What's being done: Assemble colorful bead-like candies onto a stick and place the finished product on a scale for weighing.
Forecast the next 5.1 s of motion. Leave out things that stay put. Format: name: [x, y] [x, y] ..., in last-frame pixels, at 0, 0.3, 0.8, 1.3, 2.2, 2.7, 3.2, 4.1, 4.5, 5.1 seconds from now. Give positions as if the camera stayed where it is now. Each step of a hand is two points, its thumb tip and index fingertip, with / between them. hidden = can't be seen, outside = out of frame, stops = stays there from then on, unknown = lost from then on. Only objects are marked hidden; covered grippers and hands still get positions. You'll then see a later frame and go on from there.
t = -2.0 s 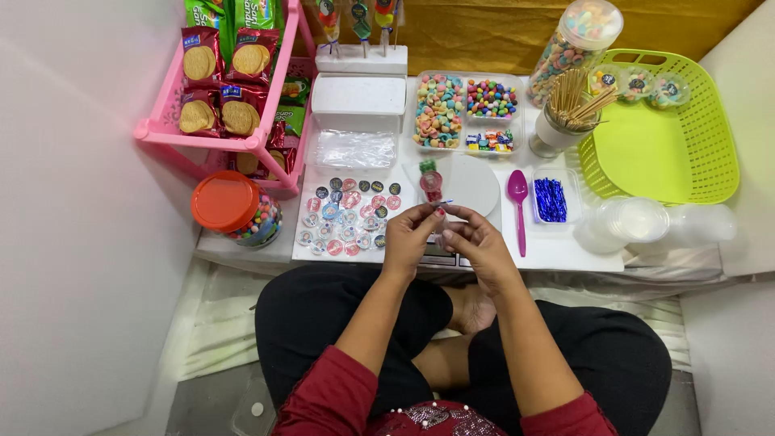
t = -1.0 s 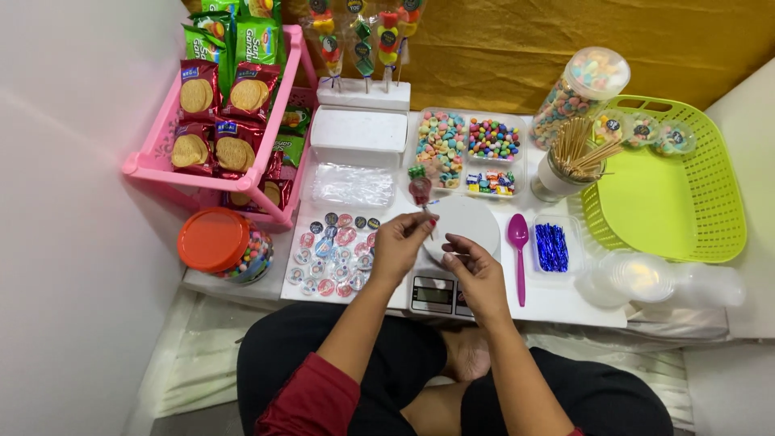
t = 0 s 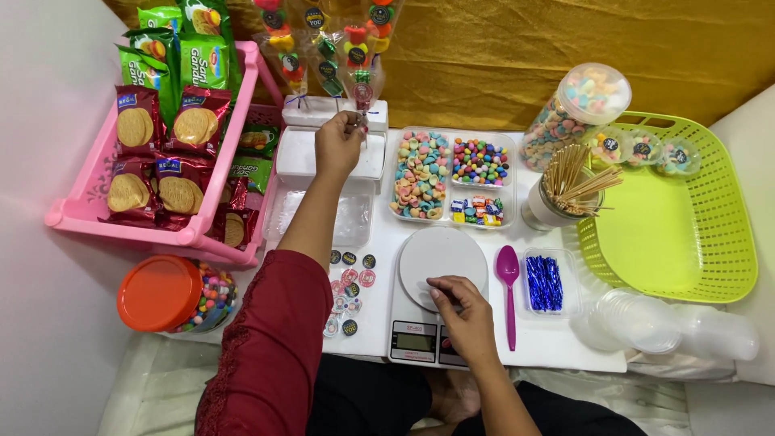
left hand: [360, 129]/[364, 122] [359, 128]/[363, 116] [355, 131]/[362, 121] [357, 139]/[359, 132] [366, 142]/[352, 113] [383, 225]/[370, 216] [392, 212]/[385, 205] [420, 258]/[420, 256] stops
right hand: [434, 292]/[428, 282] [433, 294]/[427, 283] [432, 292]/[426, 283] [431, 291]/[425, 283] [432, 291]/[426, 282] [432, 291]/[426, 282] [435, 281]/[430, 271] [443, 258]/[439, 246] stops

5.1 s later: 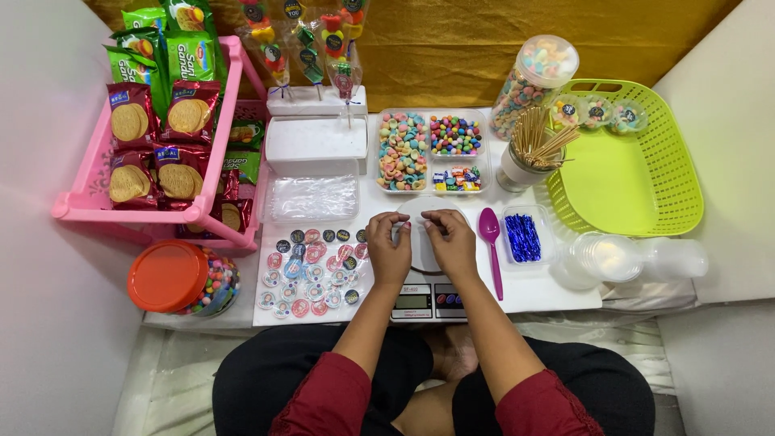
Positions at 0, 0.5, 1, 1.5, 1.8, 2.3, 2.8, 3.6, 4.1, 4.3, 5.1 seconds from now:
right hand: [427, 222]/[423, 213] [427, 223]/[423, 212] [443, 224]/[438, 216] [445, 225]/[439, 218] stops

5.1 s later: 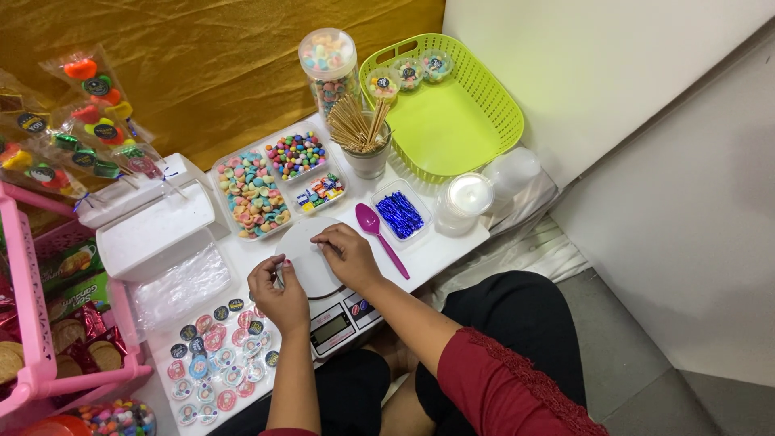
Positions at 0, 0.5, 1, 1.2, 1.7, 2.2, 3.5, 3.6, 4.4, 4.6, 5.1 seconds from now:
left hand: [285, 262]/[282, 260] [285, 263]/[283, 261] [287, 263]/[284, 261] [286, 261]/[284, 257] [277, 209]/[267, 202] [318, 176]/[315, 165] [202, 255]/[188, 244] [197, 261]/[184, 251] [177, 285]/[163, 277] [205, 259]/[192, 249] [266, 218]/[258, 204]
right hand: [320, 244]/[314, 241] [320, 245]/[313, 241] [312, 197]/[306, 179] [307, 165]/[303, 139] [338, 152]/[340, 125] [409, 136]/[419, 111] [312, 197]/[315, 167] [306, 201]/[307, 171] [279, 221]/[278, 191] [302, 206]/[302, 176] [361, 175]/[366, 146]

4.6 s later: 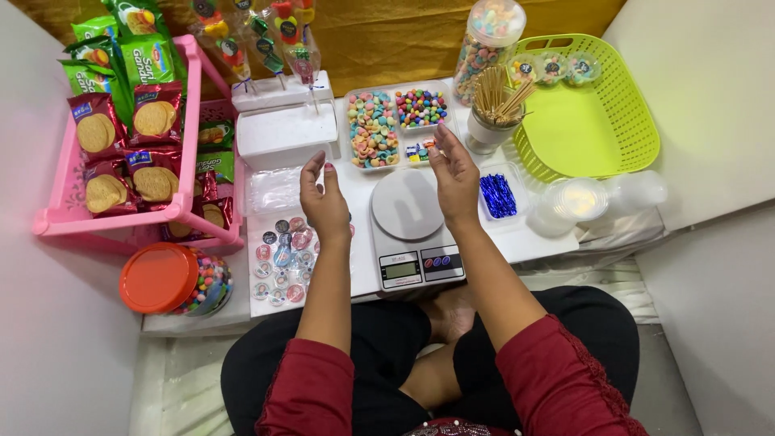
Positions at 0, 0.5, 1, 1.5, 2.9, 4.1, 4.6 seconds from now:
left hand: [329, 167]/[321, 155] [393, 150]/[390, 136] [424, 155]/[422, 140] [439, 154]/[438, 139] [465, 156]/[464, 140] [469, 162]/[469, 146] [466, 161]/[467, 146]
right hand: [431, 150]/[441, 124] [493, 142]/[508, 117] [520, 145]/[537, 123] [534, 147]/[551, 128] [559, 154]/[577, 137] [555, 159]/[573, 141] [553, 158]/[570, 140]

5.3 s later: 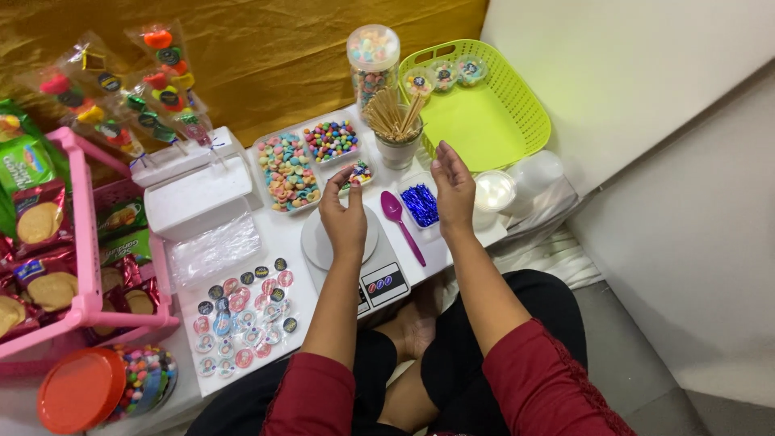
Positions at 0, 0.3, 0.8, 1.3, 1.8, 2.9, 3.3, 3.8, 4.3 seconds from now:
left hand: [356, 185]/[352, 170] [373, 180]/[370, 166] [387, 178]/[384, 163] [394, 179]/[393, 164] [407, 176]/[404, 163] [411, 176]/[409, 161] [411, 176]/[409, 161] [404, 180]/[400, 166] [371, 196]/[369, 183]
right hand: [433, 162]/[443, 142] [450, 160]/[462, 140] [464, 159]/[477, 139] [471, 160]/[484, 140] [483, 158]/[497, 138] [485, 160]/[499, 140] [485, 162]/[501, 142] [485, 164]/[497, 145] [463, 168]/[473, 149]

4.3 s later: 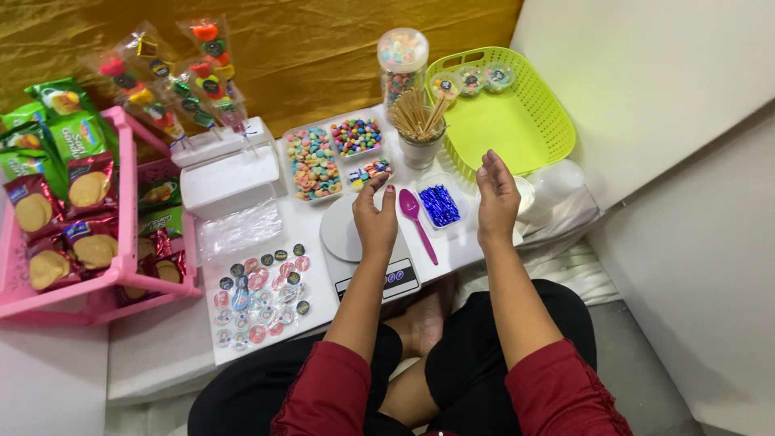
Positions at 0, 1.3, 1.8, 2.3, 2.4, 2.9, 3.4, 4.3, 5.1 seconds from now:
bare wooden skewer: hidden hidden hidden [332, 235] [341, 232] [376, 212] [401, 196] [379, 207] [358, 253]
small orange-red candy: hidden hidden hidden hidden hidden hidden hidden [353, 200] [326, 232]
left hand: [389, 190]/[387, 178] [316, 249]/[311, 239] [332, 227]/[346, 220] [336, 232]/[336, 228] [351, 233]/[351, 230] [361, 208]/[360, 200] [373, 168]/[378, 165] [356, 203]/[352, 195] [325, 234]/[323, 227]
right hand: [480, 170]/[491, 152] [424, 126]/[425, 122] [376, 164]/[370, 171] [352, 261]/[349, 229] [357, 255]/[352, 240] [392, 226]/[381, 218] [413, 211]/[405, 201] [390, 222]/[381, 214] [372, 268]/[361, 258]

